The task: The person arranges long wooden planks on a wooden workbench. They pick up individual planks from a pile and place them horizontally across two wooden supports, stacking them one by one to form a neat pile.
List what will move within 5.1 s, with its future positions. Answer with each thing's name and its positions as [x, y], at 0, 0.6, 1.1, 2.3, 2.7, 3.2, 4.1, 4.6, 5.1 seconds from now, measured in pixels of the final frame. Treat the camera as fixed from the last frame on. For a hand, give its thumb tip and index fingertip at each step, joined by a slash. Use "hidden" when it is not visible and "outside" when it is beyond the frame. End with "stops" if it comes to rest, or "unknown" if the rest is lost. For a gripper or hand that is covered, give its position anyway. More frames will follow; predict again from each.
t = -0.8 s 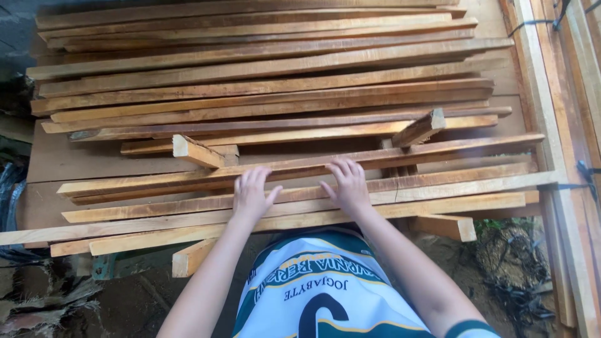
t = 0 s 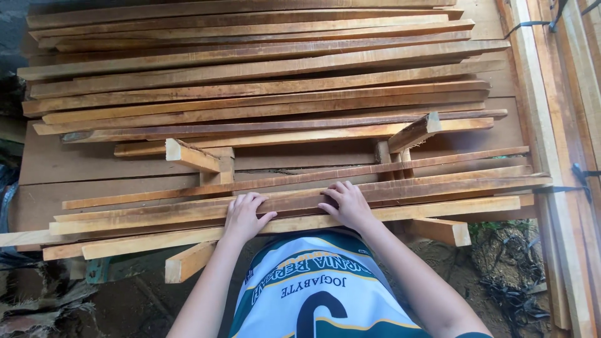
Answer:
thin, slightly bowed orange-tan wooden plank: [299, 178] [299, 178] [299, 178] [299, 178] [299, 178] [299, 178] [299, 176] [304, 185] [296, 199]
left hand: [273, 214]/[266, 201] [277, 226]/[269, 207] [279, 226]/[268, 213] [283, 225]/[272, 193] [282, 227]/[272, 195] [282, 228]/[272, 196] [281, 224]/[271, 192] [285, 225]/[265, 184] [285, 226]/[268, 194]
right hand: [322, 207]/[324, 195] [318, 211]/[321, 200] [312, 212]/[321, 207] [312, 215]/[315, 203] [309, 218]/[313, 208] [305, 214]/[306, 204] [305, 184]/[314, 171] [307, 190]/[314, 181] [311, 204]/[316, 189]

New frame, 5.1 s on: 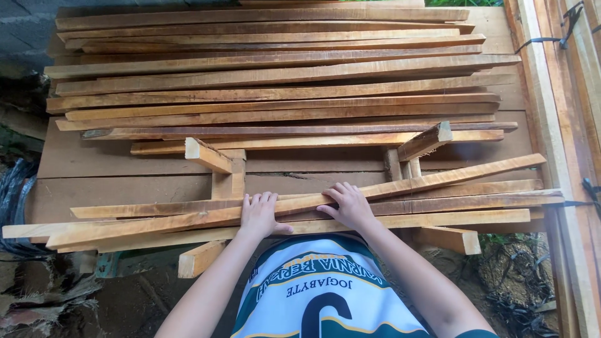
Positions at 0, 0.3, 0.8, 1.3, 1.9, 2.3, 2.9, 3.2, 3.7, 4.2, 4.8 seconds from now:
right hand: [319, 208]/[324, 193] [318, 203]/[322, 193] [316, 205]/[322, 194] [318, 215]/[322, 200] [315, 206]/[317, 188] [316, 207]/[318, 189] [314, 199]/[317, 186] [315, 200]/[321, 189] [317, 207]/[321, 194] [307, 209]/[310, 194] [311, 205]/[320, 191]

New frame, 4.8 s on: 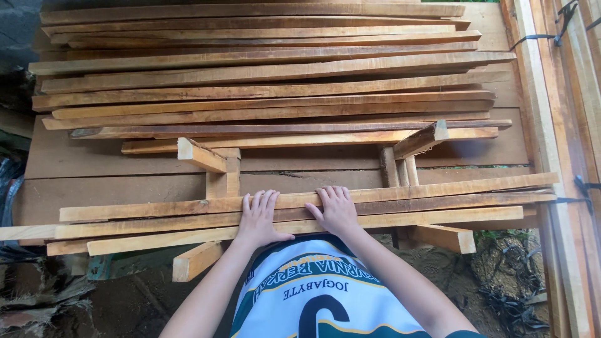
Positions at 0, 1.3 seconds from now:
right hand: [307, 204]/[316, 190] [311, 237]/[309, 193]

